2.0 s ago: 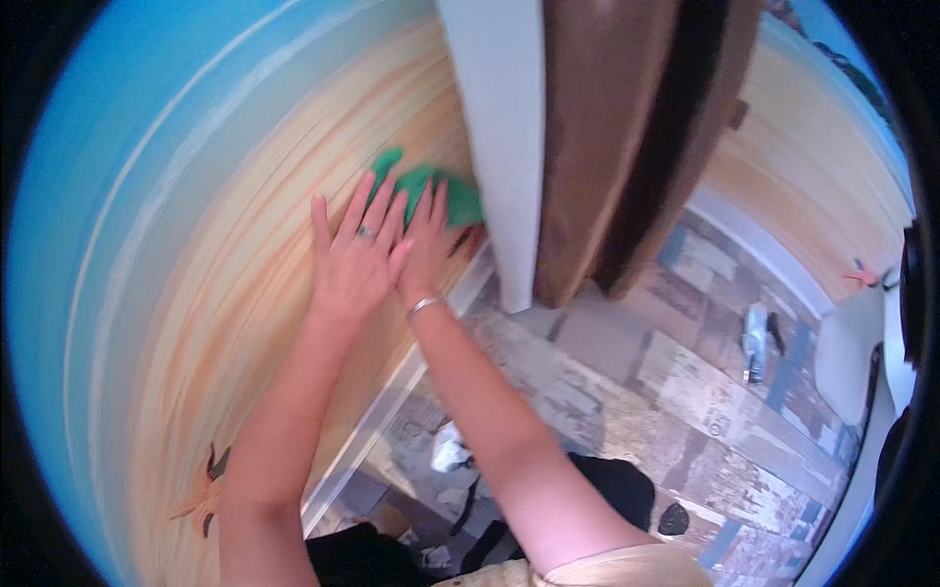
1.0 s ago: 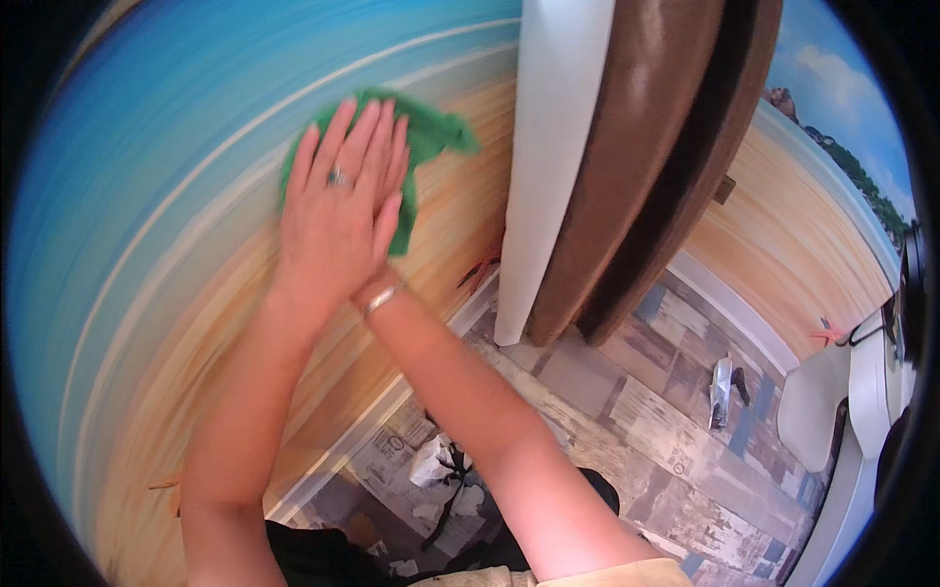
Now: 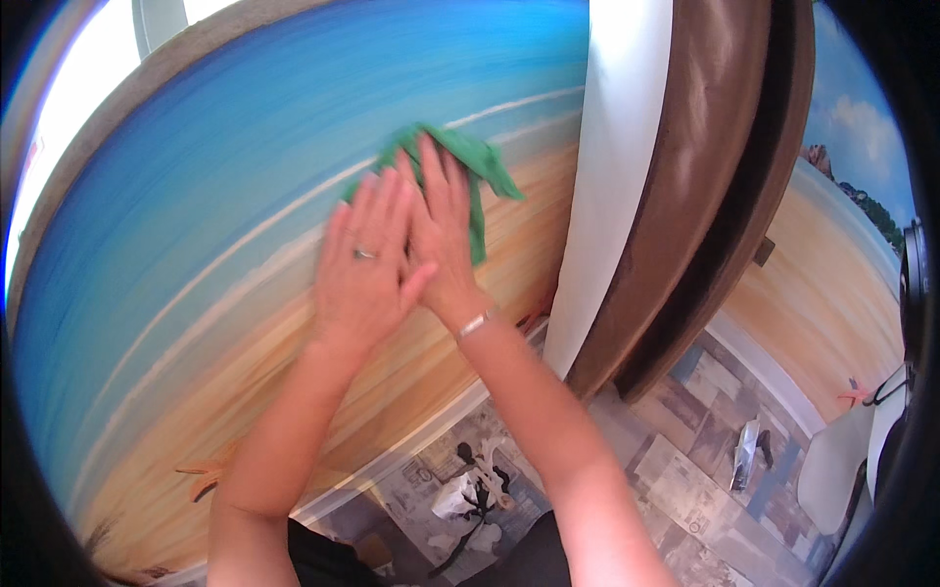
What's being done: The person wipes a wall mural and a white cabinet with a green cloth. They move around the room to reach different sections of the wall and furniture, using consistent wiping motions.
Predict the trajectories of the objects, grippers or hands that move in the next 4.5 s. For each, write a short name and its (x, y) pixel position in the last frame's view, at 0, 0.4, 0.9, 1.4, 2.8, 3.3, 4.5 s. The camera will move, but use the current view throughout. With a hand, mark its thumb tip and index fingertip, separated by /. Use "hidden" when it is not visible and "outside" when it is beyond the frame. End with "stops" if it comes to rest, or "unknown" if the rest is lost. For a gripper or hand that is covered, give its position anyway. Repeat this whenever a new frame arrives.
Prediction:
green cloth: (438, 176) (493, 141) (477, 96) (482, 125) (496, 301) (465, 254) (394, 181)
left hand: (420, 255)/(402, 186) (478, 200)/(473, 123) (453, 133)/(465, 70) (457, 172)/(475, 112) (474, 316)/(496, 285) (432, 296)/(450, 255) (365, 235)/(372, 175)
right hand: (381, 213)/(402, 149) (436, 153)/(488, 110) (453, 116)/(479, 56) (472, 146)/(488, 97) (472, 295)/(503, 278) (437, 275)/(466, 241) (374, 220)/(396, 160)

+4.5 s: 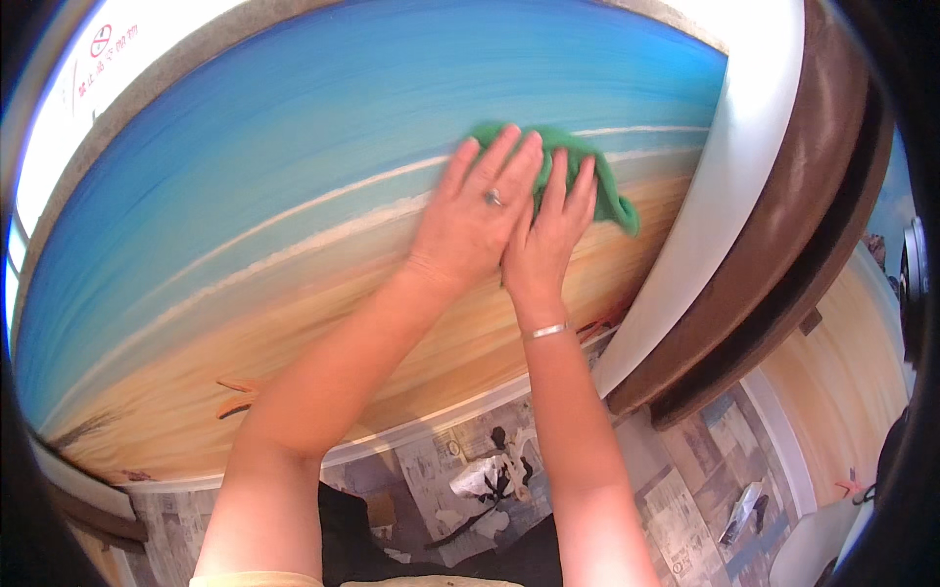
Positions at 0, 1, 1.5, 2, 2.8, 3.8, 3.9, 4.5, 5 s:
green cloth: (549, 169) (522, 83) (455, 169) (439, 238) (304, 165) (163, 510) (164, 544) hidden hidden
left hand: (511, 205)/(539, 157) (492, 125)/(508, 65) (414, 217)/(422, 161) (418, 281)/(422, 238) (272, 242)/(249, 195) (144, 475)/(164, 463) (136, 497)/(176, 501) unknown
right hand: (518, 196)/(553, 152) (519, 106)/(526, 48) (442, 202)/(441, 145) (436, 253)/(441, 209) (287, 220)/(260, 172) (165, 482)/(162, 449) (153, 501)/(147, 472) unknown

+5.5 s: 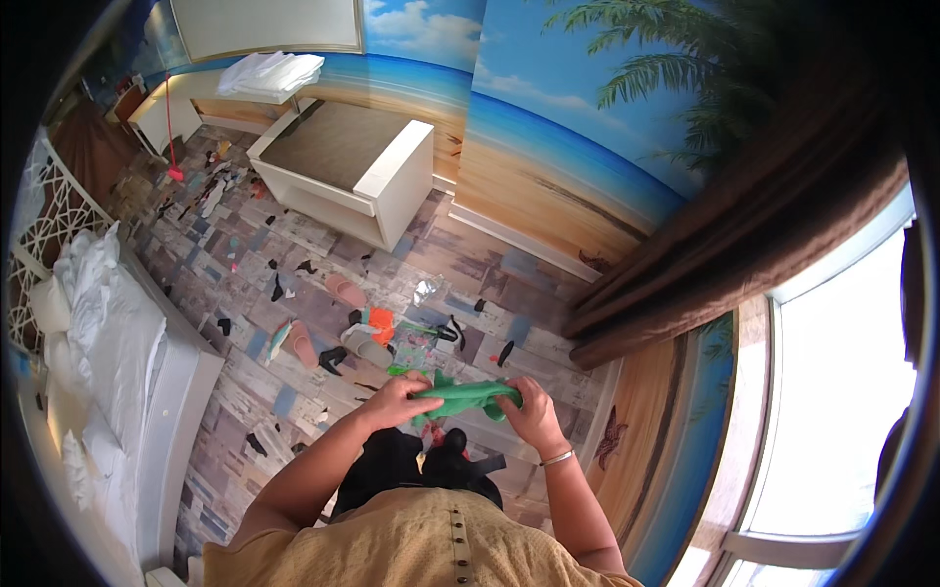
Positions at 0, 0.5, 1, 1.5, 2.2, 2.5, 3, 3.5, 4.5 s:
green cloth: (464, 398) (491, 238) (526, 117) (527, 52) (501, 72) (520, 54) (537, 43) (550, 44) (583, 67)
left hand: (436, 401)/(434, 400) (457, 228)/(450, 222) (505, 107)/(503, 112) (530, 56)/(521, 40) (499, 78)/(508, 69) (517, 58)/(526, 49) (534, 52)/(546, 42) (548, 51)/(556, 37) (577, 68)/(590, 65)
right hand: (501, 400)/(508, 392) (521, 254)/(531, 249) (550, 123)/(559, 120) (538, 67)/(537, 58) (505, 80)/(511, 71) (528, 66)/(528, 53) (542, 60)/(548, 48) (547, 57)/(556, 46) (575, 79)/(584, 70)

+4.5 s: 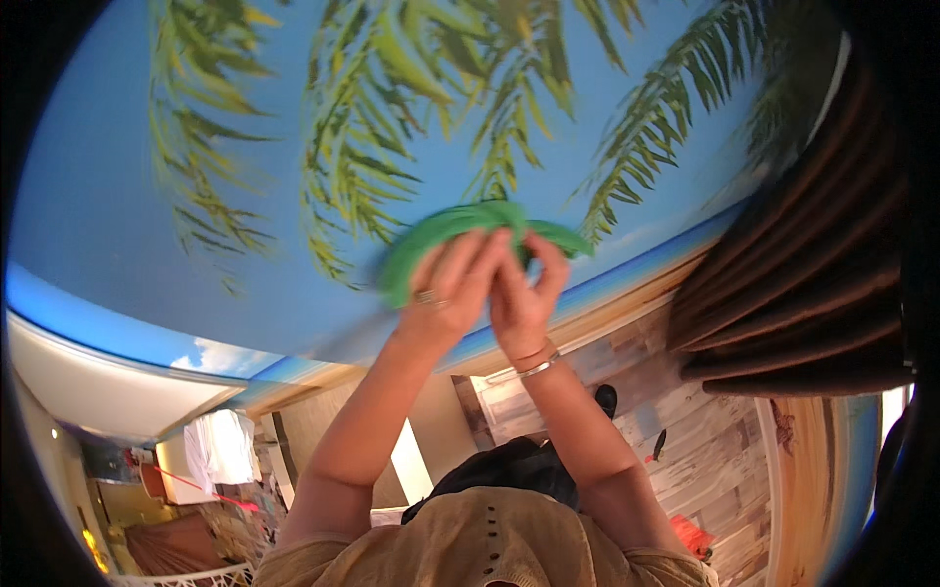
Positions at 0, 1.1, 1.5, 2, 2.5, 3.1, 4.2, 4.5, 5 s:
green cloth: (476, 238) (575, 215) (621, 168) (661, 148) (688, 143) (724, 150) (705, 195) (690, 165) (671, 195)
left hand: (473, 260)/(492, 235) (575, 244)/(595, 208) (637, 198)/(652, 159) (675, 176)/(690, 138) (701, 182)/(719, 148) (727, 181)/(747, 155) (700, 226)/(715, 198) (704, 197)/(724, 165) (670, 215)/(665, 181)
right hand: (490, 268)/(486, 244) (563, 245)/(593, 212) (606, 205)/(635, 174) (650, 178)/(676, 153) (664, 172)/(697, 148) (699, 158)/(726, 139) (685, 207)/(714, 195) (669, 190)/(700, 166) (670, 219)/(679, 203)

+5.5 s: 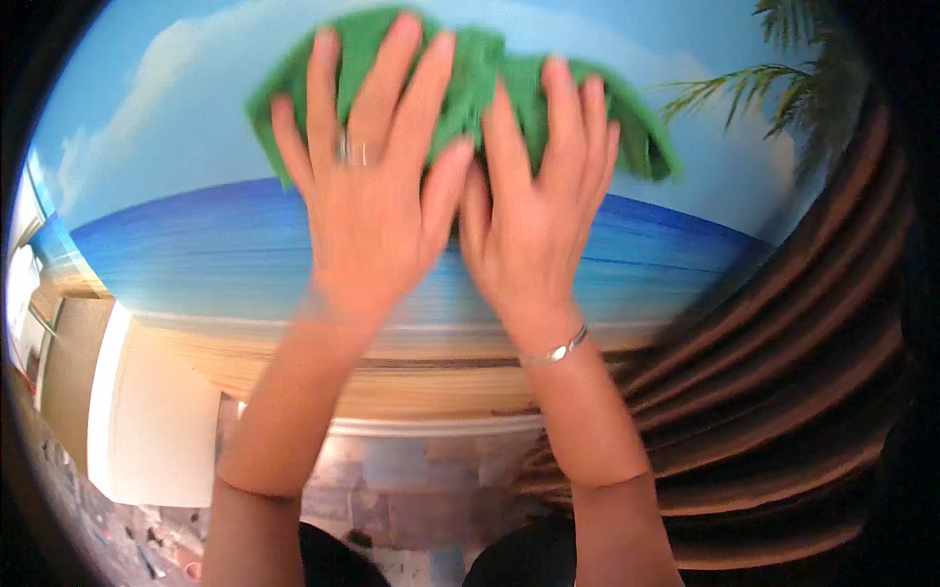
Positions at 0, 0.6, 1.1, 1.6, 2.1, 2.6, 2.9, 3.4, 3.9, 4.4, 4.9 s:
green cloth: (463, 103) (476, 73) (317, 83) (199, 99) (148, 166) (133, 174) (114, 134) (90, 200) (142, 291) (214, 323) (270, 310)
left hand: (461, 137)/(470, 50) (491, 107)/(492, 23) (333, 116)/(299, 33) (208, 117)/(181, 56) (152, 176)/(124, 132) (137, 184)/(114, 144) (119, 147)/(102, 109) (95, 201)/(77, 183) (154, 304)/(132, 292) (218, 333)/(190, 309) (271, 324)/(236, 287)
right hand: (482, 159)/(508, 100) (487, 128)/(522, 72) (351, 134)/(360, 60) (226, 131)/(225, 64) (173, 186)/(155, 135) (151, 193)/(135, 148) (134, 161)/(116, 117) (101, 215)/(83, 188) (156, 308)/(138, 289) (231, 336)/(212, 317) (292, 336)/(271, 309)

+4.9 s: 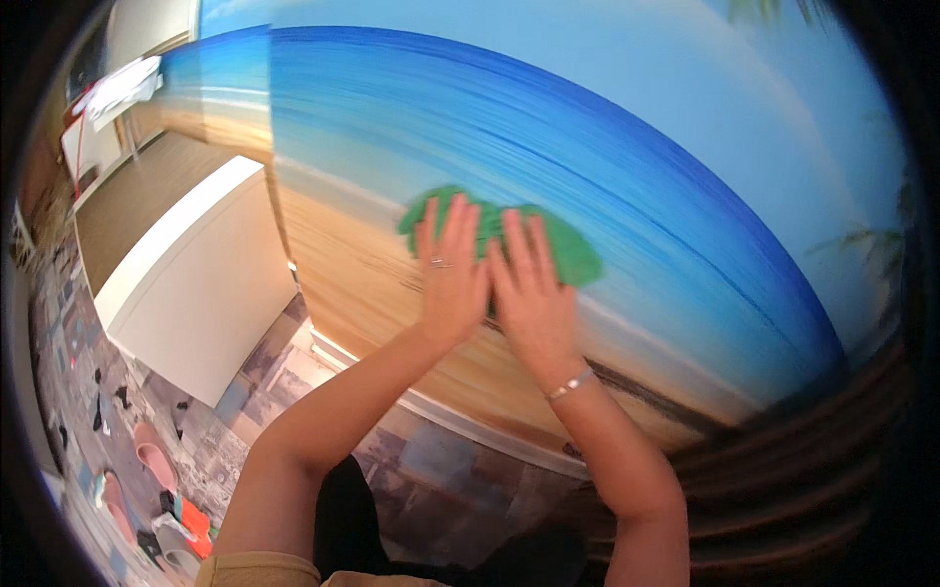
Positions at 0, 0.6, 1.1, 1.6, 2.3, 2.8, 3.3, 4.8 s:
green cloth: (493, 235) (585, 282) (682, 312) (755, 324) (723, 377) (721, 390) (712, 369) (523, 332)
left hand: (483, 249)/(471, 195) (574, 291)/(581, 239) (668, 323)/(693, 283) (740, 343)/(779, 317) (704, 395)/(745, 376) (704, 412)/(744, 392) (695, 394)/(732, 370) (517, 351)/(515, 314)
right hand: (499, 270)/(497, 235) (577, 313)/(586, 281) (652, 334)/(670, 312) (727, 348)/(748, 330) (697, 396)/(722, 387) (703, 409)/(723, 399) (691, 389)/(717, 382) (525, 360)/(536, 338)

